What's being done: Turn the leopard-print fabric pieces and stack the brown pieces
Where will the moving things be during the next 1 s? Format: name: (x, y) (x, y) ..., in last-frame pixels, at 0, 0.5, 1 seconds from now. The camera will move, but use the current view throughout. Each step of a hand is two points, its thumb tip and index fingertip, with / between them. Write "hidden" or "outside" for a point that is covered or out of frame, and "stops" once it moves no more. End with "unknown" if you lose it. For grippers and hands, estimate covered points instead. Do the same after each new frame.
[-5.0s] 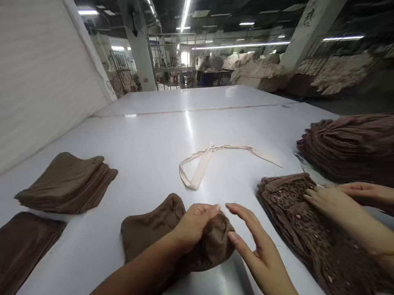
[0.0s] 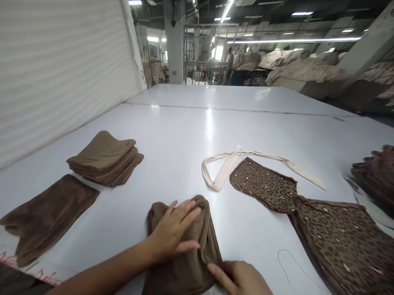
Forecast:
plain brown fabric piece: (185, 246) (153, 215) (146, 212)
leopard-print fabric piece: (263, 185) (252, 190) (242, 224)
left hand: (197, 245)/(200, 211) (158, 230)/(170, 203) (225, 244)/(229, 237)
right hand: (212, 257)/(225, 285) (238, 207)/(235, 196) (283, 244)/(284, 241)

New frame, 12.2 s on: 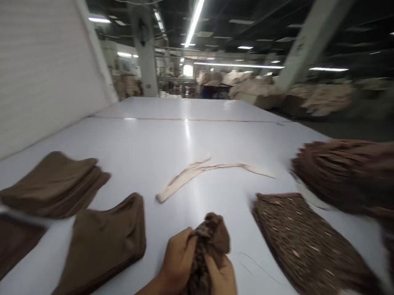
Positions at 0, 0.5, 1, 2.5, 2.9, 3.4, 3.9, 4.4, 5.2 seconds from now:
leopard-print fabric piece: (208, 250) (202, 216) (208, 231) (196, 257) (184, 237) (189, 225) (190, 239) (213, 262) (210, 246)
left hand: (196, 232)/(197, 250) (194, 226)/(189, 238) (194, 229)/(189, 235) (188, 238)/(182, 249) (186, 226)/(187, 238) (191, 237)/(189, 252) (193, 230)/(195, 223) (203, 269)/(185, 277) (200, 256)/(193, 274)

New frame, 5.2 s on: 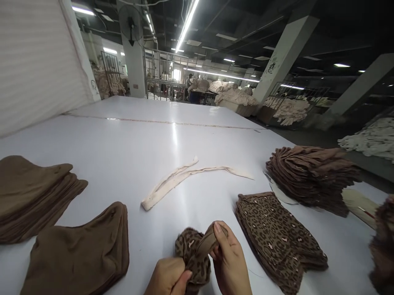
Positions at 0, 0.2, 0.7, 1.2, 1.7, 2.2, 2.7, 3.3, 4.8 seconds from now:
leopard-print fabric piece: (197, 252) (190, 253) (186, 268) (194, 269) (199, 260) (197, 246) (183, 253) (194, 272) outside
left hand: (186, 264)/(179, 285) (182, 261)/(171, 282) (184, 244)/(182, 249) (182, 258)/(174, 269) (181, 253)/(180, 265) (188, 263)/(175, 276) (172, 254)/(165, 265) (183, 279)/outside (187, 278)/(192, 271)
right hand: (212, 222)/(211, 234) (211, 218)/(211, 230) (193, 245)/(189, 245) (204, 231)/(203, 233) (203, 222)/(205, 235) (208, 225)/(209, 226) (198, 248)/(193, 232) (211, 251)/(204, 250) unknown

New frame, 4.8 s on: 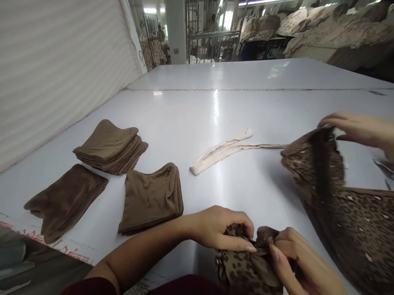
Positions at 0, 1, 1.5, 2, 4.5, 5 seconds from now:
leopard-print fabric piece: (249, 262) (243, 248) (245, 229) (247, 230) (240, 232) (249, 247)
left hand: (254, 250)/(259, 245) (234, 247)/(223, 251) (242, 224)/(235, 231) (231, 218)/(225, 227) (241, 229)/(229, 223) (234, 226)/(222, 233)

